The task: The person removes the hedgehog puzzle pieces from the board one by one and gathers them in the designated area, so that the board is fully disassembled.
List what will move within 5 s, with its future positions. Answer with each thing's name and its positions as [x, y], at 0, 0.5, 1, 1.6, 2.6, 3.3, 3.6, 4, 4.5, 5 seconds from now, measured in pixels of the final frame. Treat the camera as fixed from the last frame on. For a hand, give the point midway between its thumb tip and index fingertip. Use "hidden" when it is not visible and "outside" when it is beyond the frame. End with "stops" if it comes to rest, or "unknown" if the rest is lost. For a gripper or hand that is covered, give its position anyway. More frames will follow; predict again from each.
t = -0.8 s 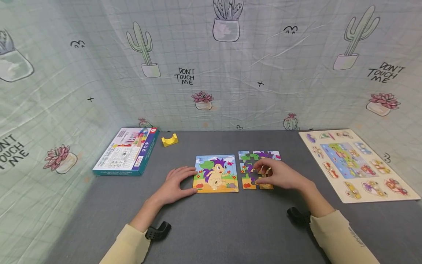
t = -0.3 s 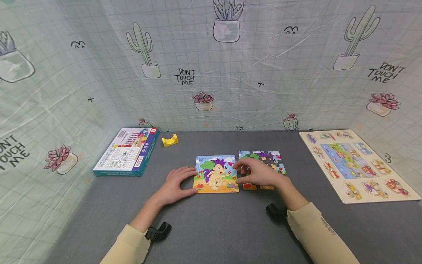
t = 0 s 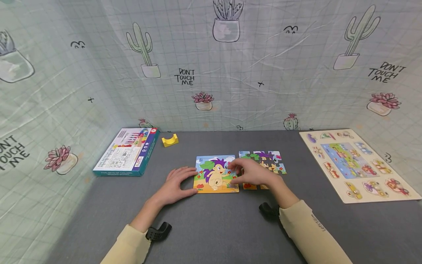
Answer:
joined orange and green jigsaw corner pieces: [231, 184] [231, 184] [231, 183] [232, 181] [238, 176] [267, 178] [276, 181] [283, 184] stops
right hand: [228, 178] [226, 180] [226, 181] [226, 177] [236, 170] [265, 173] [274, 175] [281, 176] stops

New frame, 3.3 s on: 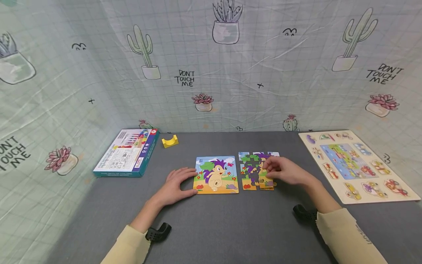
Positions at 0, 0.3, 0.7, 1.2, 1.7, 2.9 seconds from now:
joined orange and green jigsaw corner pieces: [266, 179] [276, 182] [283, 184] [284, 183] [284, 184] hidden
right hand: [264, 173] [274, 176] [280, 177] stops

